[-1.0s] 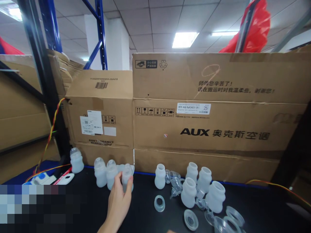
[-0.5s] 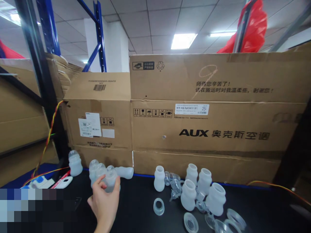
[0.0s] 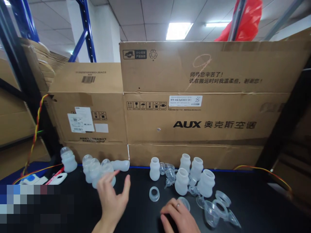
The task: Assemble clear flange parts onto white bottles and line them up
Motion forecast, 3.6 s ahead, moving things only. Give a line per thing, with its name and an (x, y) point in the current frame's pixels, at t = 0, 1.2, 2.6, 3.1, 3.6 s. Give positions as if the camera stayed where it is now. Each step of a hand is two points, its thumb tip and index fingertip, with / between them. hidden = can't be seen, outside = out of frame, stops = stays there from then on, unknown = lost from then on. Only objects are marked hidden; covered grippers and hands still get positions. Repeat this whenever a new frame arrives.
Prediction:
clear screw ring: (154, 194) (152, 195) (163, 218) (167, 232) outside
clear silicone nipple: (169, 183) (164, 201) (166, 221) (159, 228) (161, 229)
left hand: (127, 176)/(118, 171) (149, 190)/(153, 184) (160, 214)/(166, 205) outside/(165, 218) outside/(167, 224)

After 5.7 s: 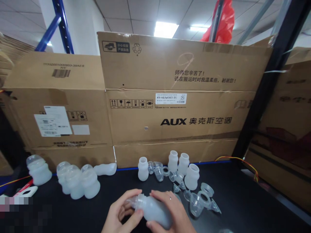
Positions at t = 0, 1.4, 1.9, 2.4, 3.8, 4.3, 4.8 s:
white bottle body: (156, 212) (150, 229) (162, 218) (157, 217) outside (147, 221) (138, 216)
clear screw ring: (140, 204) hidden (145, 212) (142, 207) (142, 219) (141, 194) (150, 203)
clear silicone nipple: (131, 202) hidden (139, 208) (135, 203) (135, 215) (139, 184) (155, 195)
left hand: (143, 210)/(141, 196) (145, 204)/(140, 231) (144, 222)/(148, 194) (136, 220)/(139, 180) (137, 228)/(140, 190) (148, 210)/(148, 195) (151, 215)/(149, 201)
right hand: (149, 226)/(153, 196) (154, 225)/(141, 223) outside/(156, 185) (151, 232)/(155, 189) (157, 202)/(146, 210) (162, 210)/(162, 211) (213, 214)/(190, 203)

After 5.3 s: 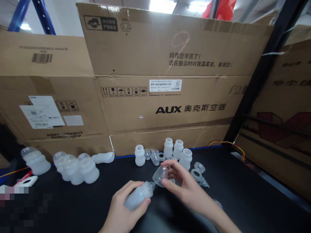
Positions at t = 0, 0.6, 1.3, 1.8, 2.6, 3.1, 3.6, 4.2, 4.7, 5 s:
white bottle body: (136, 198) (134, 215) (130, 185) (111, 172) (101, 171) stops
clear screw ring: (148, 189) (148, 201) (137, 178) (109, 164) (99, 163) stops
clear dome cap: (161, 176) (154, 197) (139, 175) (108, 160) (98, 160) stops
clear screw ring: (169, 181) (169, 181) (169, 181) (169, 181) (164, 177) (155, 185) (147, 194) (154, 189) (149, 196) (150, 198)
left hand: (149, 199)/(148, 189) (149, 211)/(152, 207) (138, 186)/(135, 176) (116, 167)/(101, 158) (116, 168)/(100, 160) (137, 195)/(144, 182) (144, 202)/(146, 187) (137, 192)/(138, 195) (145, 203)/(146, 193) (146, 211)/(152, 189)
right hand: (163, 180)/(162, 168) (152, 214)/(148, 195) (155, 181)/(153, 191) (164, 179)/(160, 171) (166, 174)/(163, 165) (155, 187)/(153, 181) (148, 187)/(151, 192) (154, 176)/(151, 189) (152, 182)/(143, 192) (152, 180)/(146, 191)

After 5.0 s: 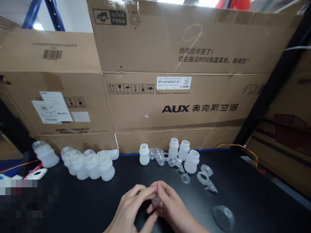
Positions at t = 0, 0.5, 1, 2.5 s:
left hand: (151, 212)/(158, 189) (152, 211)/(153, 188) (151, 204)/(146, 197) (148, 210)/(155, 198)
right hand: (158, 181)/(151, 191) (155, 186)/(149, 196) (150, 192)/(147, 199) (145, 209)/(155, 198)

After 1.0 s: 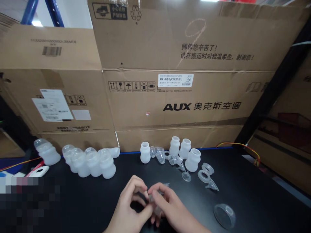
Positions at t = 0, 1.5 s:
left hand: (152, 201)/(147, 195) (149, 207)/(156, 196)
right hand: (151, 190)/(148, 197) (146, 206)/(156, 196)

